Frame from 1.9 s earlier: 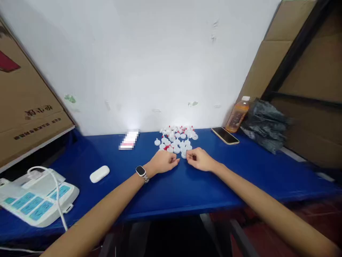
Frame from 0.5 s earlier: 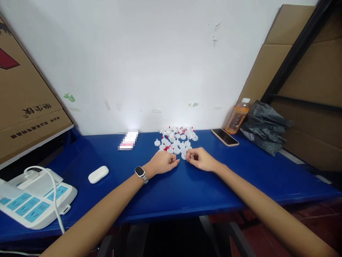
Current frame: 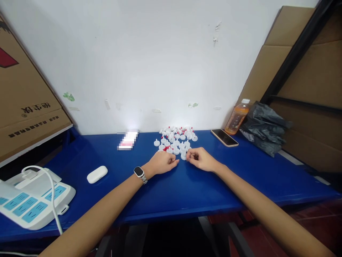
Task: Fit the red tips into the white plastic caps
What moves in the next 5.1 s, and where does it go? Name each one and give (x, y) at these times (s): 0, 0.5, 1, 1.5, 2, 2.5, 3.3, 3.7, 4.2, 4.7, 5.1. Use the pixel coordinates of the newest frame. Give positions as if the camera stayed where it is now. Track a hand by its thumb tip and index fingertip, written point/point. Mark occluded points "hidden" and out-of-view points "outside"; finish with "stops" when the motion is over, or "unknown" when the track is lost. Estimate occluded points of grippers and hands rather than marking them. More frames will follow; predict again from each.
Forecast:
left hand: (179, 161)/(169, 165) (179, 161)/(168, 165) (179, 161)/(169, 165) (178, 161)/(168, 165) (178, 161)/(168, 165) (178, 161)/(168, 165) (178, 161)/(168, 165) (179, 160)/(168, 165) (176, 144)/(170, 149) (173, 145)/(167, 151) (168, 139)/(166, 138)
right hand: (189, 161)/(188, 162) (189, 161)/(188, 162) (189, 161)/(188, 162) (189, 161)/(188, 162) (189, 161)/(188, 162) (189, 161)/(188, 162) (189, 161)/(188, 162) (188, 160)/(188, 162) (185, 139)/(185, 140) (176, 132)/(178, 132) (173, 130)/(175, 132)

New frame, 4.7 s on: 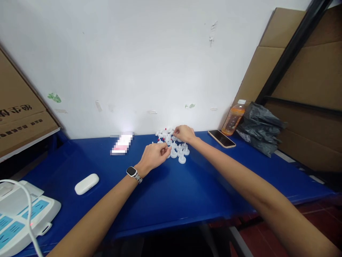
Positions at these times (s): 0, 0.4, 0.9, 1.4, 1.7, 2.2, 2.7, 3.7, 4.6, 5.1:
white plastic cap with red tip: (174, 135) (169, 137) (167, 145) (167, 148) (167, 144) (151, 140) hidden hidden hidden hidden
white plastic cap with red tip: hidden hidden hidden hidden hidden hidden hidden (176, 136) (172, 132) (165, 144)
left hand: (170, 148)/(165, 155) (165, 143)/(163, 141) (168, 149)/(169, 141) (170, 152)/(171, 144) (171, 146)/(171, 148) (156, 139)/(156, 137) (160, 145)/(159, 139) (166, 145)/(167, 144) (166, 143)/(165, 137) (168, 149)/(169, 143)
right hand: (173, 134)/(175, 134) (170, 132)/(173, 135) (171, 140)/(175, 150) (170, 141)/(174, 152) (171, 140)/(173, 151) (170, 140)/(174, 146) (163, 136)/(167, 143) (179, 141)/(178, 141) (174, 130)/(175, 131) (167, 139)/(172, 148)

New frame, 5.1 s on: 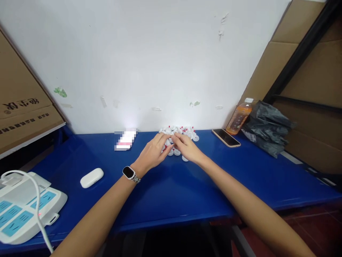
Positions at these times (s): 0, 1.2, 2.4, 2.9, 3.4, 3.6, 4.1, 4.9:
white plastic cap with red tip: (169, 141) (158, 142) hidden hidden hidden hidden hidden hidden
white plastic cap with red tip: hidden hidden hidden hidden (167, 130) (168, 135) (169, 142) (168, 143)
left hand: (172, 146)/(174, 140) (163, 146)/(162, 135) (166, 142)/(163, 138) (165, 142)/(164, 138) (163, 141)/(162, 136) (169, 141)/(167, 137) (172, 144)/(173, 141) (171, 153)/(170, 129)
right hand: (171, 136)/(176, 145) (166, 138)/(167, 142) (176, 136)/(176, 137) (169, 134)/(172, 132) (170, 128)/(171, 134) (172, 135)/(173, 140) (172, 142)/(175, 150) (167, 145)/(174, 150)

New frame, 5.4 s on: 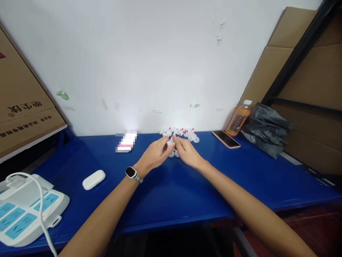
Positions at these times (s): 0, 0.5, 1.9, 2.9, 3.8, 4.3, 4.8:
white plastic cap with red tip: (170, 143) (159, 139) hidden hidden hidden hidden hidden
white plastic cap with red tip: hidden hidden hidden (171, 134) (167, 145) (166, 139) (155, 137)
left hand: (174, 144)/(168, 150) (163, 142)/(161, 139) (166, 137)/(165, 136) (162, 140)/(162, 141) (171, 147)/(170, 145) (169, 138)/(166, 147) (155, 131)/(156, 139)
right hand: (172, 137)/(176, 149) (169, 138)/(171, 143) (183, 130)/(184, 131) (173, 134)/(175, 134) (170, 140)/(177, 150) (168, 134)/(174, 145) (168, 136)/(175, 142)

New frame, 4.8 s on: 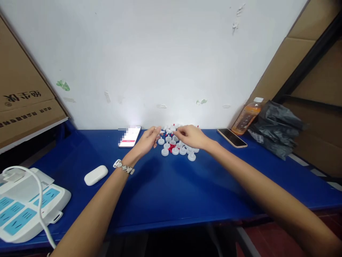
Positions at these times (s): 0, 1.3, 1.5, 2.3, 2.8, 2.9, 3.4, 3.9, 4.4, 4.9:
white plastic cap with red tip: hidden hidden hidden (175, 135) (174, 139) (175, 140) (178, 144) (167, 140) (169, 142) hidden
left hand: (162, 127)/(161, 135) (168, 137)/(167, 137) (170, 139)/(169, 138) (169, 138)/(168, 138) (178, 138)/(179, 143) (178, 142)/(178, 143) (183, 148)/(182, 146) (170, 142)/(170, 137) (175, 146)/(173, 134) (169, 139)/(167, 135)
right hand: (174, 132)/(181, 139) (182, 128)/(180, 129) (180, 130)/(178, 131) (176, 134)/(177, 133) (177, 145)/(178, 143) (178, 147)/(179, 142) (182, 138)/(183, 149) (175, 139)/(178, 142) (171, 140)/(175, 145) (179, 130)/(178, 131)

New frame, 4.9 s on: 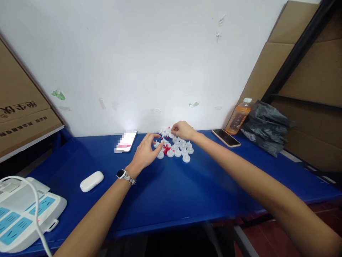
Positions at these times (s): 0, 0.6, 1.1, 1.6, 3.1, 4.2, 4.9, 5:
white plastic cap with red tip: hidden hidden (162, 131) (168, 139) (168, 144) (164, 140) hidden hidden
left hand: (163, 142)/(161, 138) (159, 140)/(158, 138) (155, 139)/(155, 138) (170, 142)/(169, 135) (167, 139)/(166, 151) (163, 135)/(168, 146) (160, 137)/(164, 145) (159, 136)/(163, 145)
right hand: (173, 132)/(173, 134) (167, 132)/(168, 133) (164, 130)/(165, 131) (170, 138)/(171, 141) (168, 138)/(174, 150) (165, 142)/(166, 142) (172, 131)/(170, 133) (172, 133)/(169, 134)

